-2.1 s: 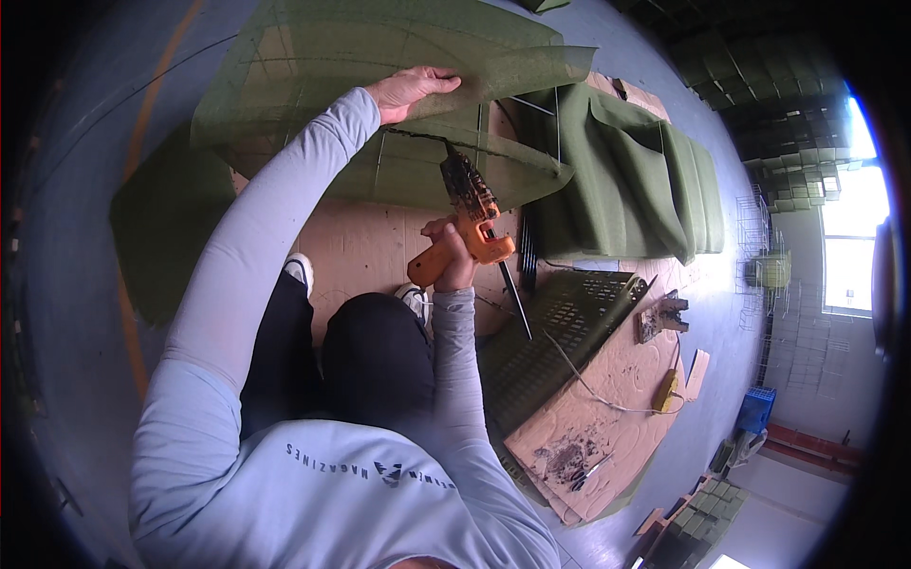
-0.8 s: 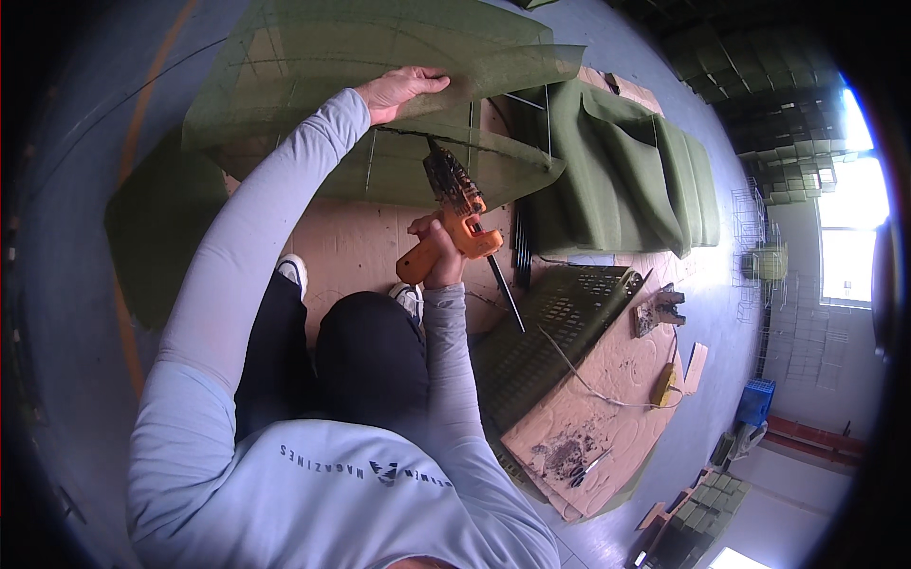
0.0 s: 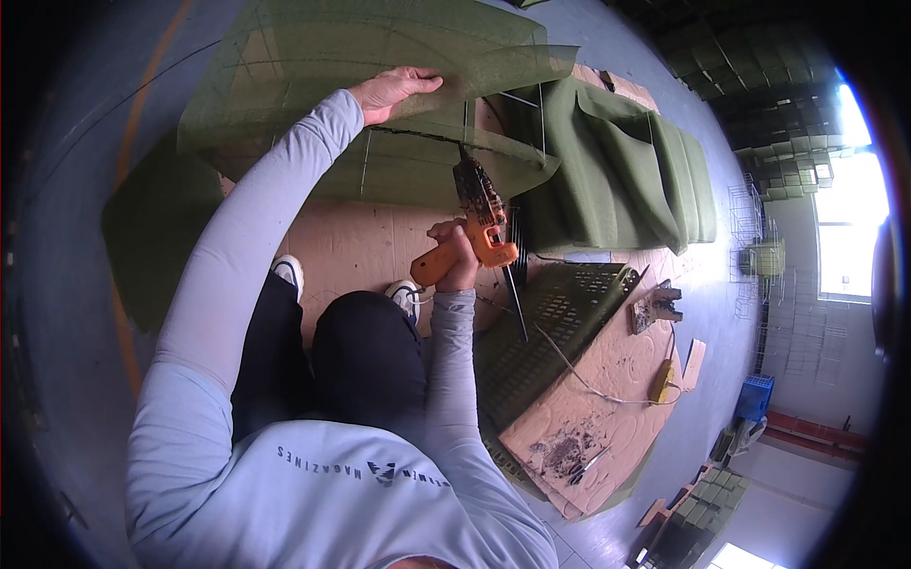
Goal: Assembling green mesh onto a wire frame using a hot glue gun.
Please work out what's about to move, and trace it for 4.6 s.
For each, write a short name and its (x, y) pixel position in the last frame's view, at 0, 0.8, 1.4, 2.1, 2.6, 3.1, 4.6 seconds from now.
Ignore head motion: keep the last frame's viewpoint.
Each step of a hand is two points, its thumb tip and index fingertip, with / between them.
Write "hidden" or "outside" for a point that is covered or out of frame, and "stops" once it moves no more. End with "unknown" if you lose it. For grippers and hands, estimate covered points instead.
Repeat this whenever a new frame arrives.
orange hot glue gun: (480, 225) (495, 231) (508, 237) (519, 240) (534, 244) (543, 247) (488, 229)
right hand: (460, 230)/(454, 225) (475, 233)/(469, 230) (487, 236)/(484, 228) (503, 238)/(494, 237) (519, 240)/(508, 239) (527, 242)/(518, 241) (467, 233)/(461, 227)

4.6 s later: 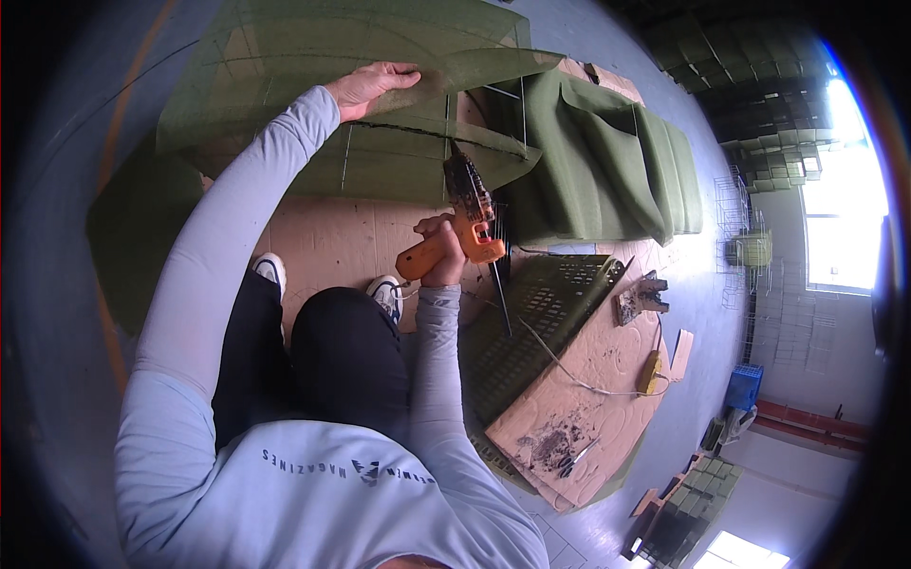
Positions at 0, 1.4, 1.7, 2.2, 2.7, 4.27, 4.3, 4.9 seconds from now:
orange hot glue gun: (467, 220) (430, 207) (424, 207) (420, 206) (397, 197) (382, 195) (385, 195) (408, 203)
left hand: (420, 76)/(426, 78) (420, 69)/(425, 68) stops
right hand: (446, 225)/(440, 220) (407, 217)/(402, 215) (401, 217)/(396, 215) (398, 216)/(394, 211) (373, 211)/(370, 207) (361, 208)/(355, 209) (364, 210)/(359, 210) (387, 214)/(383, 211)

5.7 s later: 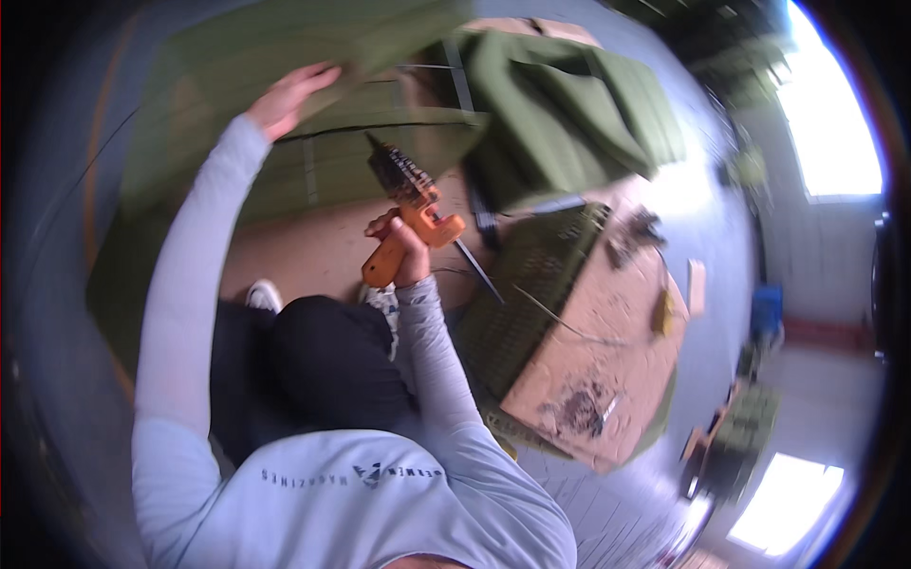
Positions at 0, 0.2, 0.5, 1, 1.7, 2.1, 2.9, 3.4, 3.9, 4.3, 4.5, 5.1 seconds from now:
orange hot glue gun: (413, 211) (552, 247) (653, 281) (637, 263) (626, 275) (608, 334) stops
translucent green mesh sheet: (270, 78) (280, 69) (296, 57) (289, 54) (293, 51) (282, 54) (289, 53) (284, 48) (287, 43) (280, 45) (280, 45) (274, 50)
gray power cord: (572, 330) (572, 330) (572, 330) (572, 330) (572, 330) (572, 330) (572, 330) (565, 326) (544, 407) (565, 394) (550, 386) (553, 386)
left hand: (331, 68)/(330, 64) (308, 75)/(316, 69) (319, 80)/(330, 73) (311, 82)/(321, 75) (307, 85)/(319, 76) (300, 90)/(309, 82) (300, 82)/(310, 74) (296, 76)/(307, 70) (295, 73)/(307, 68) (295, 74)/(305, 67) (298, 78)/(311, 68) (308, 81)/(317, 70)
right hand: (395, 221)/(389, 209) (534, 232)/(517, 210) (642, 258)/(636, 250) (634, 251)/(616, 257) (615, 236)/(661, 264) (639, 228)/(649, 221) (654, 271)/(660, 257) (530, 313)/(537, 295) (532, 401)/(538, 388) (602, 366)/(610, 359) (610, 328)/(621, 324) (633, 280)/(629, 267)

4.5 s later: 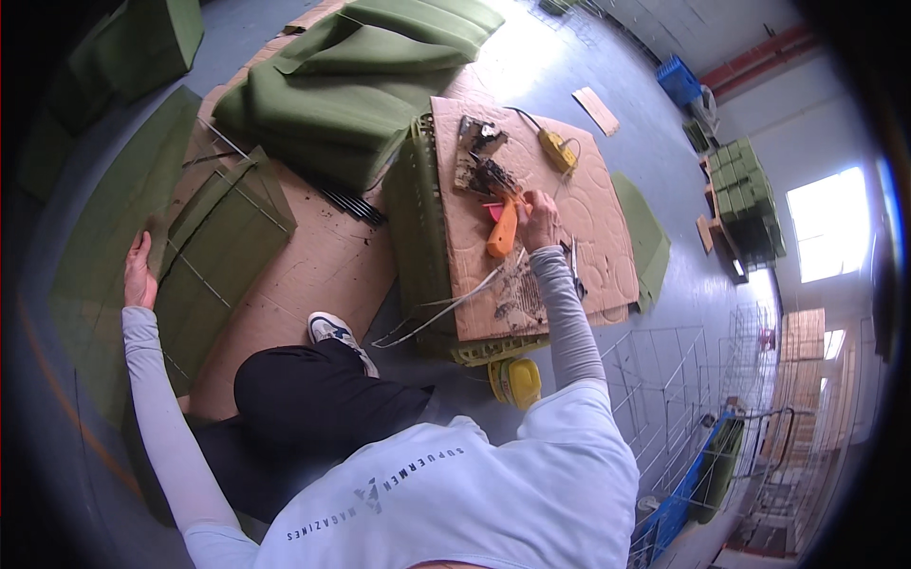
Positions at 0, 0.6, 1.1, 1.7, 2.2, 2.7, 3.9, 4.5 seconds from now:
translucent green mesh sheet: (117, 228) (116, 234) (123, 268) (132, 260) (147, 244) (149, 231) stops
left hand: (143, 236)/(147, 221) (149, 233)/(151, 219) (166, 229)/(172, 214) (177, 236)/(177, 216) (199, 255)/(200, 239) (202, 257)/(202, 242) (210, 262)/(208, 251) (213, 261)/(210, 255)
right hand: (519, 204)/(527, 193) (516, 150)/(504, 143) (400, 132)/(399, 144) (246, 129)/(251, 133) (282, 161)/(283, 164) (280, 167)/(280, 173) stops

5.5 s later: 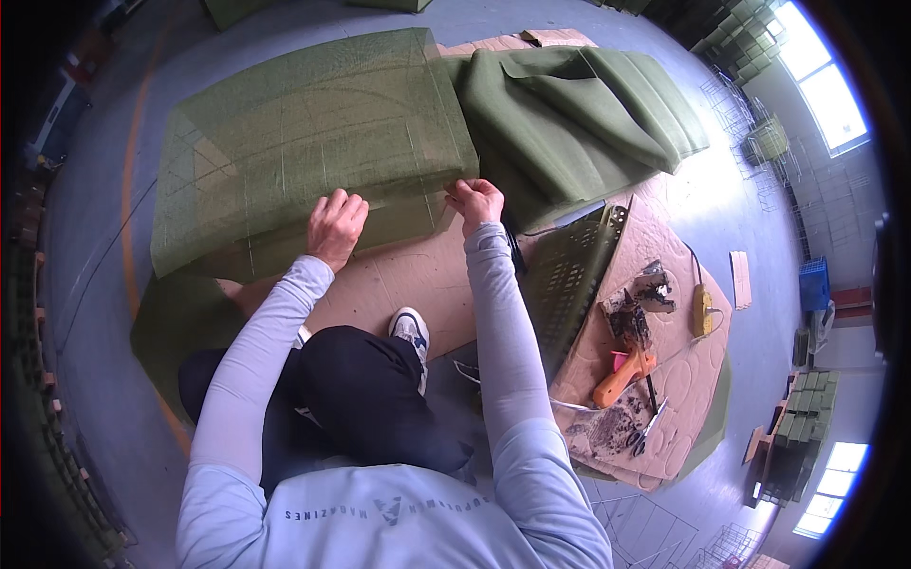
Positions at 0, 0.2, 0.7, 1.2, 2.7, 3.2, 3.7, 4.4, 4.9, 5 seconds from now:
translucent green mesh sheet: (313, 145) (310, 146) (307, 146) (312, 143) (291, 149) (289, 149) (289, 150) (291, 150) (296, 147) (298, 146)
left hand: (356, 217)/(363, 205) (354, 216)/(361, 203) (359, 216)/(362, 208) (398, 192)/(400, 195) (301, 199)/(313, 222) (295, 203)/(305, 221) (290, 205)/(301, 220) (292, 213)/(304, 222) stops

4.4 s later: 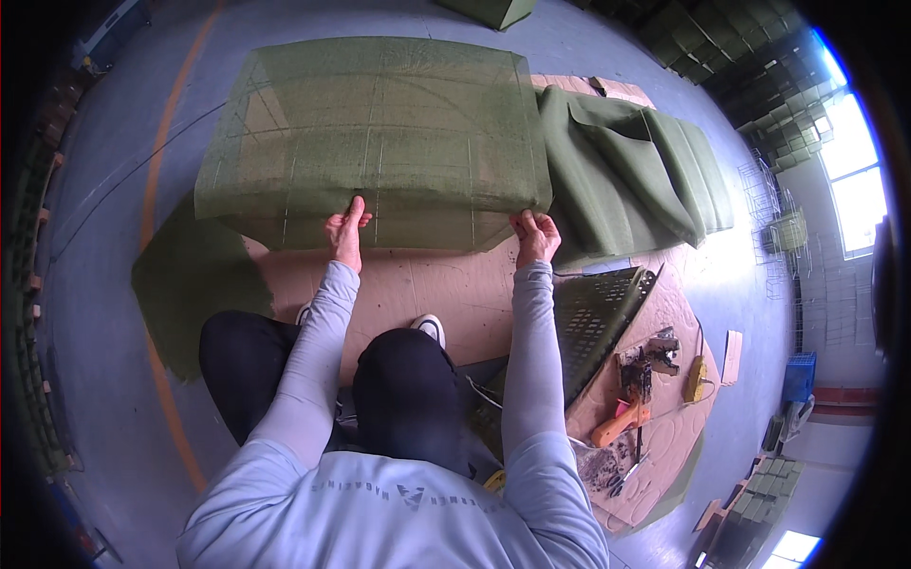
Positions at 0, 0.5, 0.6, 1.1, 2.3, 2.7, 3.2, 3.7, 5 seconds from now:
left hand: (358, 198)/(365, 209) (358, 196)/(366, 209) (359, 197)/(366, 210) (362, 196)/(370, 210) (370, 197)/(374, 208) (484, 216)/(480, 227) (496, 208)/(491, 222) (506, 211)/(500, 223) (485, 204)/(482, 224)
right hand: (526, 210)/(530, 216) (526, 209)/(530, 214) (524, 209)/(528, 214) (527, 209)/(530, 214) (523, 206)/(526, 211) (524, 209)/(526, 212) (566, 191)/(573, 182) (534, 167)/(551, 149) (503, 165)/(527, 139)

